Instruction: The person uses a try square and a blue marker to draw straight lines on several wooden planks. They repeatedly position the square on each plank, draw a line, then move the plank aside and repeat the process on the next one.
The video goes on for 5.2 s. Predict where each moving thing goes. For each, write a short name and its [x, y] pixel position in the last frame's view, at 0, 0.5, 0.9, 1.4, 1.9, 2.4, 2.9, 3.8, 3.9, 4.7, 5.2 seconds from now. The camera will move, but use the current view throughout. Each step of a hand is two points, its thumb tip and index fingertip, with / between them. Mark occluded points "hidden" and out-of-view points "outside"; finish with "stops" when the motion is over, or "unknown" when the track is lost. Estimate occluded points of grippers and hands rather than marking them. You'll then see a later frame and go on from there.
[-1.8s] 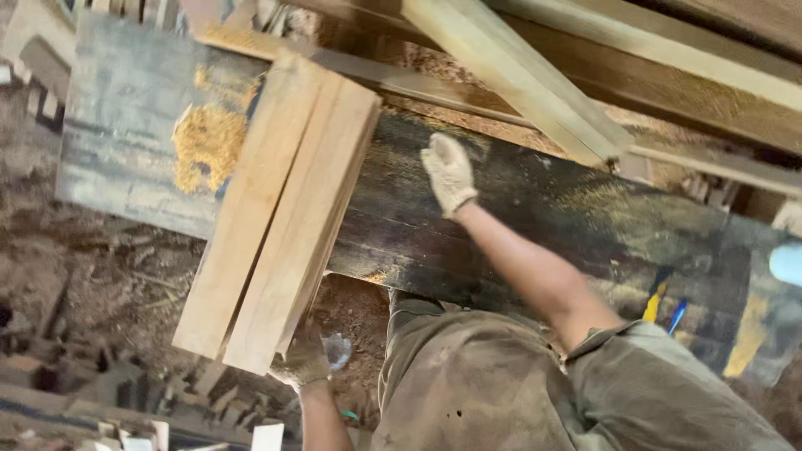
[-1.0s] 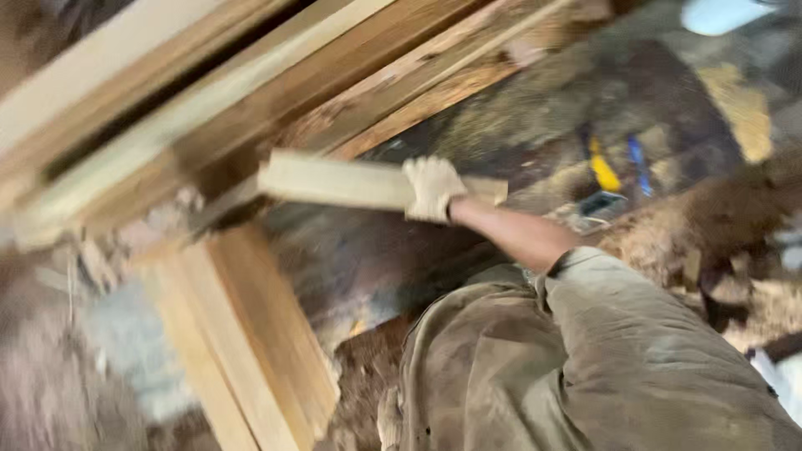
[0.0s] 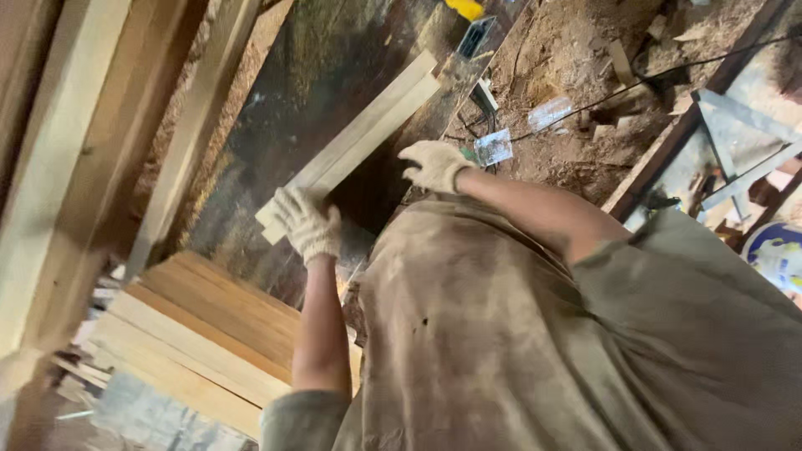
short pale wooden plank: [346, 135] [329, 107] [329, 101] [311, 77] [305, 65] outside stops
short pale wooden plank: [356, 155] [352, 151] [342, 141] [342, 141] [342, 141] [391, 156] [432, 105] [428, 23] stops
yellow and black try square: [470, 13] [470, 13] [470, 13] [470, 13] [470, 13] [470, 13] [470, 13] [470, 13] [470, 13] outside outside
left hand: [335, 212]/[292, 191] [349, 219]/[317, 194] [358, 209]/[336, 195] [360, 216]/[354, 214] [364, 213]/[358, 210] [338, 217]/[316, 222] [361, 184]/[343, 186] [415, 131]/[403, 132] [415, 136]/[406, 139] [424, 112]/[416, 111] [515, 0]/outside
right hand: [406, 179]/[402, 161] [416, 132]/[422, 138] [445, 62]/[446, 31] [417, 45]/[408, 17] outside [447, 90]/[427, 68] [545, 122]/[532, 95] outside outside outside outside

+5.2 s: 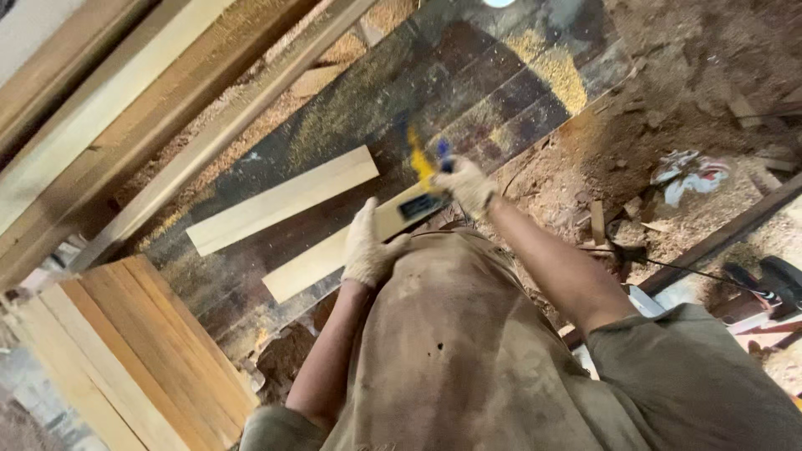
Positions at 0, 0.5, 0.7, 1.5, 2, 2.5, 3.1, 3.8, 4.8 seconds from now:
yellow and black try square: [424, 173] [328, 227] [301, 254] [303, 307] [320, 317] [315, 285] [376, 138] [384, 114] [384, 114]
blue marker: [445, 157] [451, 120] [515, 59] [381, 3] outside [329, 79] [380, 146] [395, 100] [395, 133]
pale blue-white cup: [499, 3] [499, 3] [499, 3] outside outside [311, 0] hidden hidden hidden
left hand: [406, 236]/[372, 201] [360, 243]/[350, 238] [335, 268]/[321, 271] [340, 304]/[332, 310] [351, 301]/[345, 313] [352, 289]/[341, 286] [360, 253]/[327, 236] [346, 310]/[334, 300] [333, 296]/[318, 267]
right hand: [432, 181]/[437, 167] [444, 130]/[440, 121] [503, 75]/[511, 59] [392, 9]/outside outside [339, 81]/[343, 76] [385, 167]/[384, 161] [402, 120]/[414, 108] [486, 275]/[488, 267]

